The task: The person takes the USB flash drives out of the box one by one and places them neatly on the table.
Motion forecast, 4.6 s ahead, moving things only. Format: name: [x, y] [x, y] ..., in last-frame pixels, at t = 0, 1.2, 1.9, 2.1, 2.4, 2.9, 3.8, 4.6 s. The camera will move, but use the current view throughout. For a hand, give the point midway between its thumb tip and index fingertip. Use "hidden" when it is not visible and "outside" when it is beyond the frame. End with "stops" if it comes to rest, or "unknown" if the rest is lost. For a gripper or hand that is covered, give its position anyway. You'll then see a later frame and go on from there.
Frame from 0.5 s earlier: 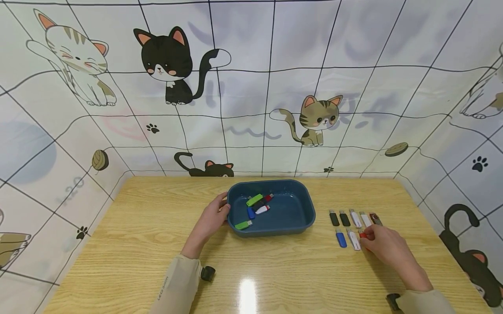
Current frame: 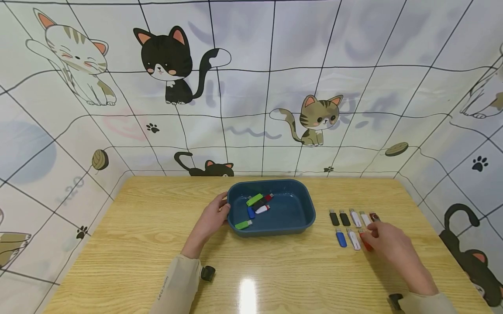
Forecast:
black USB flash drive: [259, 204] [259, 204] [259, 204] [259, 204] [259, 204] [259, 203] [260, 201] [274, 199]
right hand: [369, 232] [290, 209] [267, 208] [267, 207] [266, 206] [261, 207] [265, 206] [275, 200]

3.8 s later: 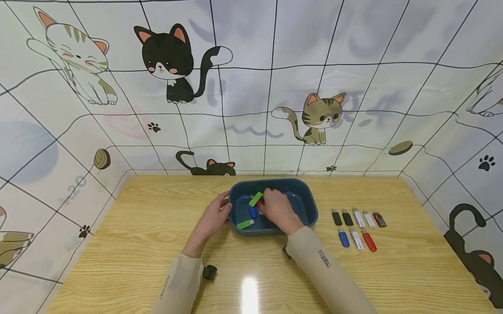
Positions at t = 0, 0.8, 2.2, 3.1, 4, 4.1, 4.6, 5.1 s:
black USB flash drive: [262, 200] [276, 197] [320, 202] [350, 207] [374, 218] [376, 219] [379, 226] [380, 235]
right hand: [267, 205] [277, 198] [322, 205] [352, 209] [377, 219] [379, 220] [381, 228] [381, 233]

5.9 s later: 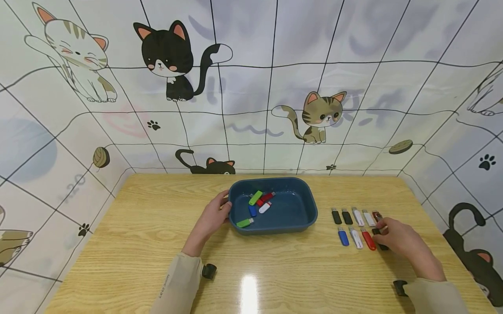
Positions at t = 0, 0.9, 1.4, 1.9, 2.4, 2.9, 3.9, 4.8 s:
white USB flash drive with red trim: [265, 208] [265, 208] [265, 208] [265, 208] [265, 208] [265, 211] [266, 204] [273, 202]
right hand: [379, 235] [361, 212] [309, 205] [280, 202] [273, 205] [270, 210] [272, 210] [276, 205]

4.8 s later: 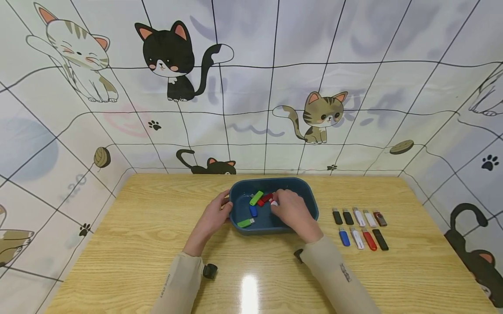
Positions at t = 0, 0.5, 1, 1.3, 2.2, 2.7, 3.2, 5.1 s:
white USB flash drive with red trim: [274, 202] [281, 202] [293, 203] [304, 204] [337, 202] [356, 204] [375, 215] hidden
right hand: [277, 205] [284, 203] [296, 204] [305, 205] [338, 204] [358, 206] [380, 216] unknown

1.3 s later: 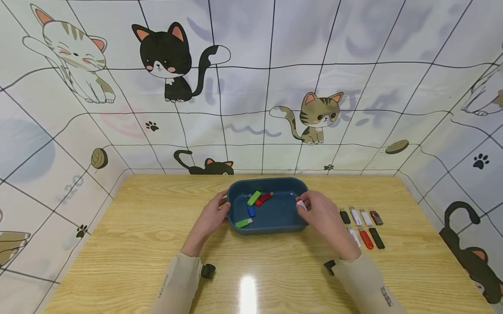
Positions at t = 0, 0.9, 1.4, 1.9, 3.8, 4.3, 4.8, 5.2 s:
white USB flash drive with red trim: [301, 203] [334, 202] [353, 203] [371, 214] hidden hidden [389, 238] [389, 238]
right hand: [303, 205] [335, 203] [354, 205] [376, 214] unknown

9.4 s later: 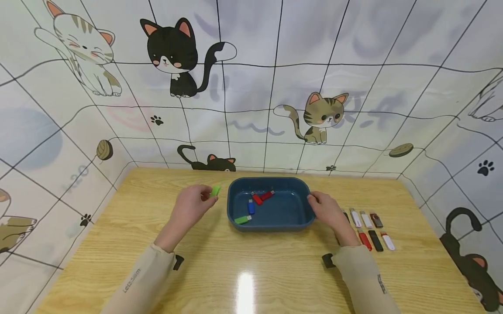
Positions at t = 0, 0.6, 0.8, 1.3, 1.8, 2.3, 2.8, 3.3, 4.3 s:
green USB flash drive: [215, 191] [204, 206] [204, 206] [199, 213] [199, 213] [199, 214] [198, 222] stops
left hand: [218, 197] [207, 209] [206, 211] [200, 220] [200, 220] [201, 220] [219, 195] [253, 207] [254, 217]

